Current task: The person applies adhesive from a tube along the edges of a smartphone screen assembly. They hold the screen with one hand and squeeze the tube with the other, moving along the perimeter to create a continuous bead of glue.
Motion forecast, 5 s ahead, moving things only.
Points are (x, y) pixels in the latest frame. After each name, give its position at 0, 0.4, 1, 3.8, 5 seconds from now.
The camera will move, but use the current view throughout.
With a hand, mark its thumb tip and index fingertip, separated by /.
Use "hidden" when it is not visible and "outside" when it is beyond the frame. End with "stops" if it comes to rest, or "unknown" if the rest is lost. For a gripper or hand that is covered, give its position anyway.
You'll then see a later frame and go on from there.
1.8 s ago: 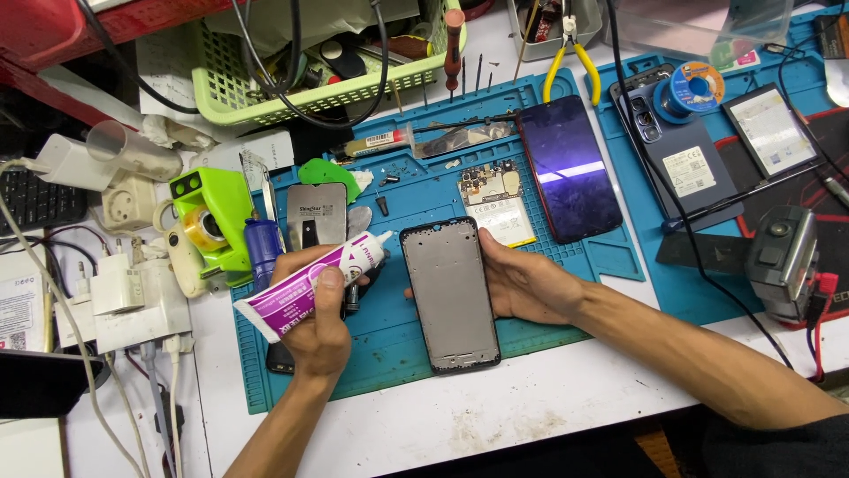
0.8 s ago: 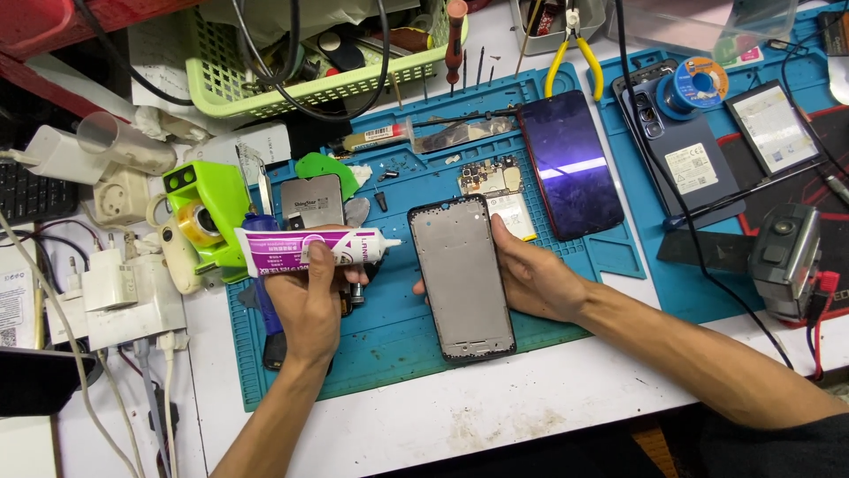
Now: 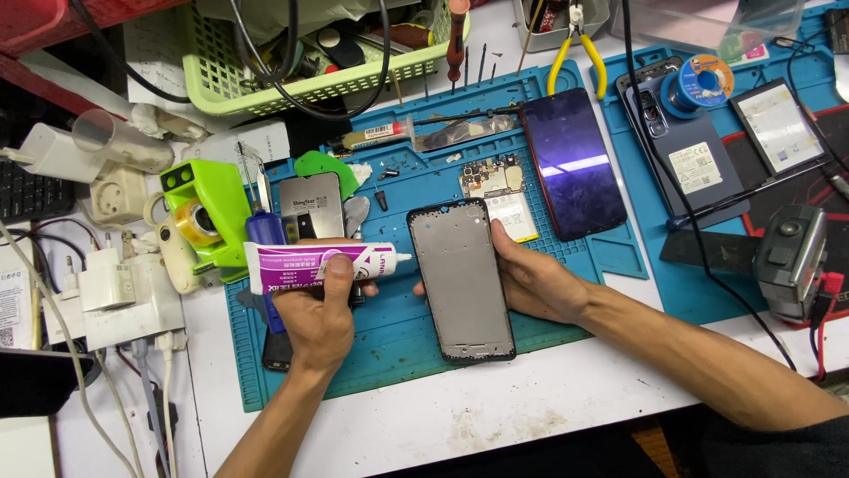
left hand: (343, 250)/(356, 253) (343, 253)/(354, 255) (343, 256)/(353, 252) (334, 258)/(342, 244) (336, 257)/(339, 240)

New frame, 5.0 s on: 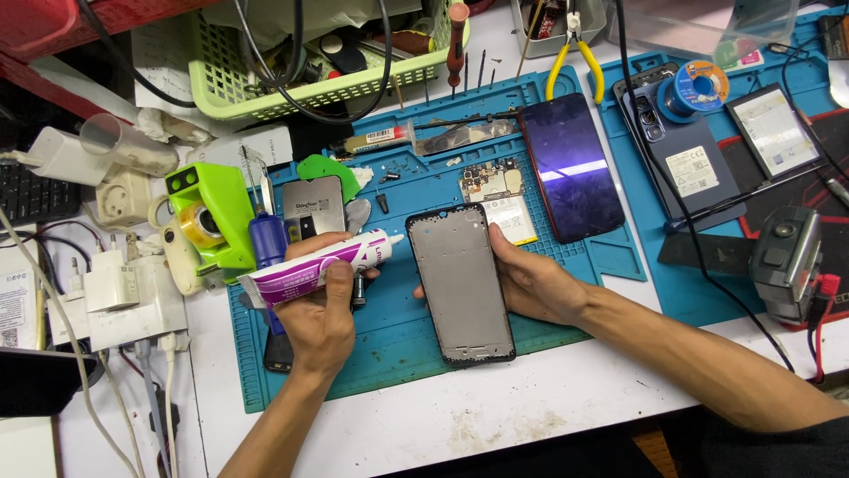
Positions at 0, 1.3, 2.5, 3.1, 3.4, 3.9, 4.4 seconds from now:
purple and white glue tube: (318, 267) (310, 264) (338, 282) (342, 286) (337, 284) stops
left hand: (337, 257)/(340, 241) (337, 255)/(338, 234) (368, 273)/(373, 271) (370, 273)/(372, 273) (367, 273)/(370, 272) stops

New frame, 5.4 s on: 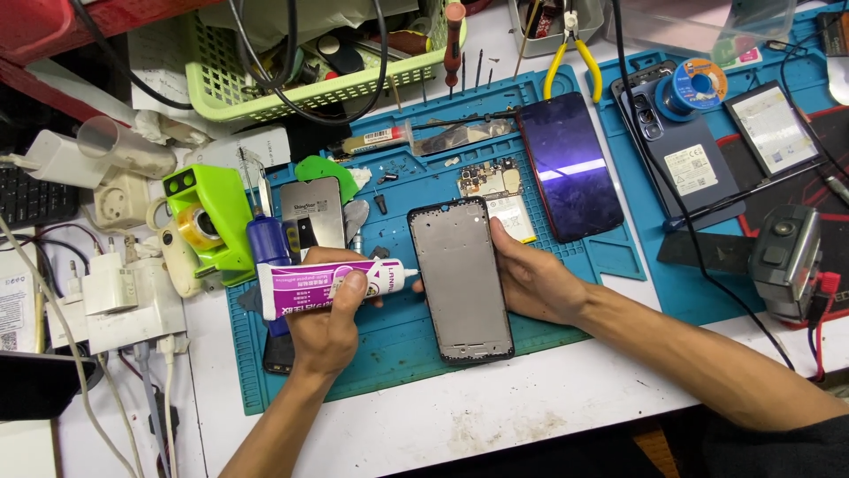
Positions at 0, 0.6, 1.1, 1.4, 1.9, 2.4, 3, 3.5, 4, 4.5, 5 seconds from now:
purple and white glue tube: (333, 284) (328, 283) (328, 281) (329, 281) (324, 280) (354, 290) stops
phone frame with silver plate and black rim: (460, 280) (461, 280) (461, 280) (461, 281) (461, 279) (466, 265) stops
left hand: (360, 271)/(363, 265) (355, 270)/(359, 264) (353, 269)/(357, 261) (352, 268)/(356, 258) (349, 271)/(355, 261) (381, 286)/(385, 287) stops
right hand: (493, 223)/(427, 237) (495, 225)/(439, 235) (495, 225)/(442, 236) (493, 226)/(439, 237) (495, 222)/(443, 234) (507, 203)/(441, 215) (501, 201)/(432, 213) (505, 202)/(439, 211) stops

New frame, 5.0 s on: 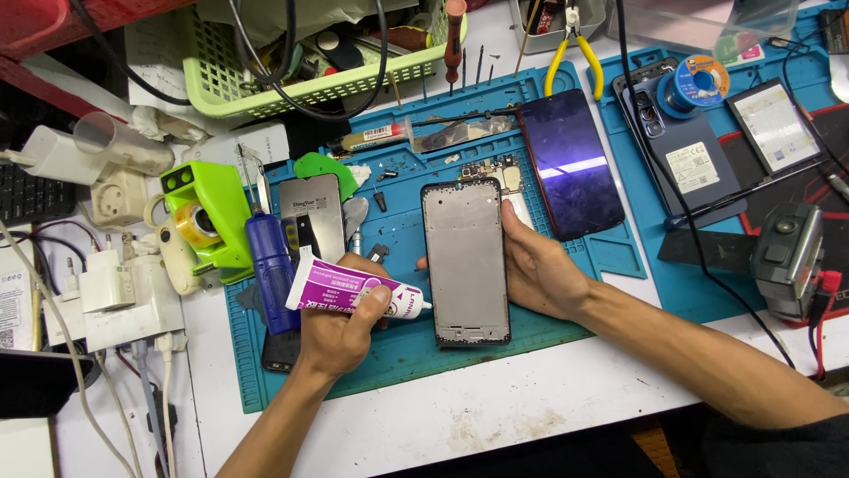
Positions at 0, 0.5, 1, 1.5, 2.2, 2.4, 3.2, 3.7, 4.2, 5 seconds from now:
purple and white glue tube: (357, 289) (353, 289) (350, 289) (346, 287) (344, 286) (345, 284) (347, 285) (345, 284) (339, 282) (336, 275)
phone frame with silver plate and black rim: (466, 263) (465, 262) (466, 262) (466, 263) (465, 264) (465, 264) (465, 264) (465, 264) (466, 264) (463, 235)
left hand: (384, 282)/(390, 286) (381, 284)/(387, 285) (381, 283)/(386, 282) (379, 282)/(384, 279) (375, 280)/(380, 276) (375, 279)/(380, 275) (372, 276)/(378, 271) (370, 273)/(375, 267) (366, 271)/(370, 263) (358, 270)/(372, 272)
right hand: (508, 198)/(445, 211) (502, 201)/(433, 212) (504, 202)/(434, 211) (504, 203)/(435, 211) (509, 199)/(446, 210) (509, 199)/(446, 210) (505, 205)/(436, 215) (509, 202)/(444, 213) (508, 199)/(445, 210) (467, 260)/(450, 203)

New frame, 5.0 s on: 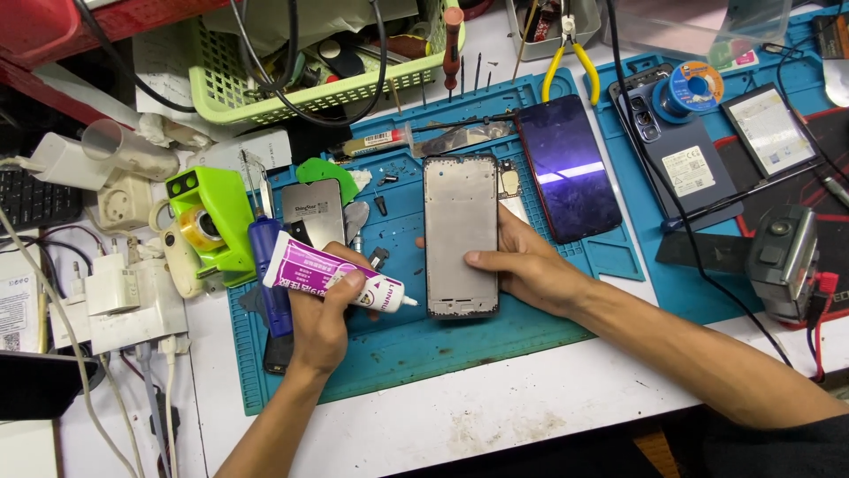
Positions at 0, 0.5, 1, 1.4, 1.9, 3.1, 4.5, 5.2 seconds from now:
purple and white glue tube: (337, 276) (353, 283) (354, 287) (359, 289) (362, 296) (358, 300) (354, 295) (347, 291)
left hand: (359, 271)/(372, 273) (383, 279)/(390, 285) (385, 281)/(389, 285) (386, 284)/(390, 286) (388, 286)/(389, 288) (384, 287)/(384, 290) (377, 282)/(380, 281) (372, 278)/(376, 276)
right hand: (466, 261)/(448, 206) (465, 238)/(452, 201) stops

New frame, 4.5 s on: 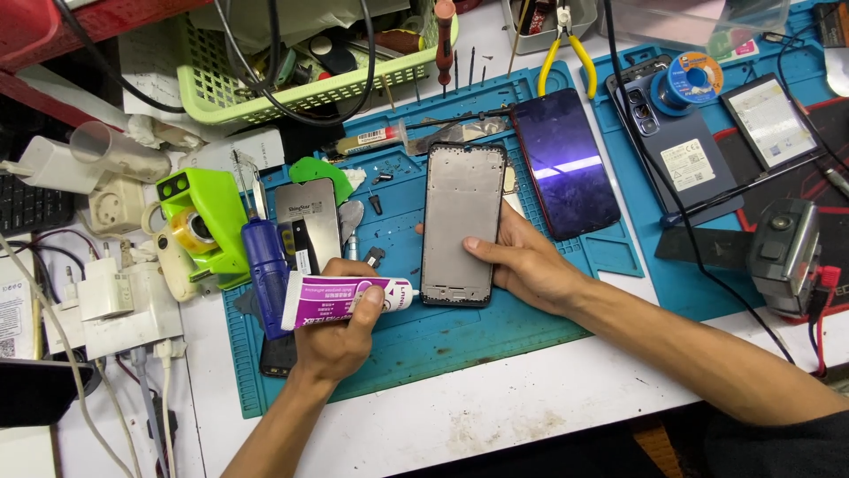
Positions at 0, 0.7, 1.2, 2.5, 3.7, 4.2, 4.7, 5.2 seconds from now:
purple and white glue tube: (349, 297) (342, 293) (343, 292) (282, 265) (395, 299) stops
phone frame with silver plate and black rim: (463, 223) (462, 223) (463, 224) (460, 226) (489, 178) stops
left hand: (372, 283)/(376, 282) (367, 279)/(372, 277) (368, 277)/(372, 273) (302, 252)/(310, 229) (420, 298)/(423, 277) stops
right hand: (463, 237)/(448, 198) (464, 237)/(449, 199) (463, 237)/(448, 199) (467, 257)/(455, 186) (487, 218)/(481, 168) stops

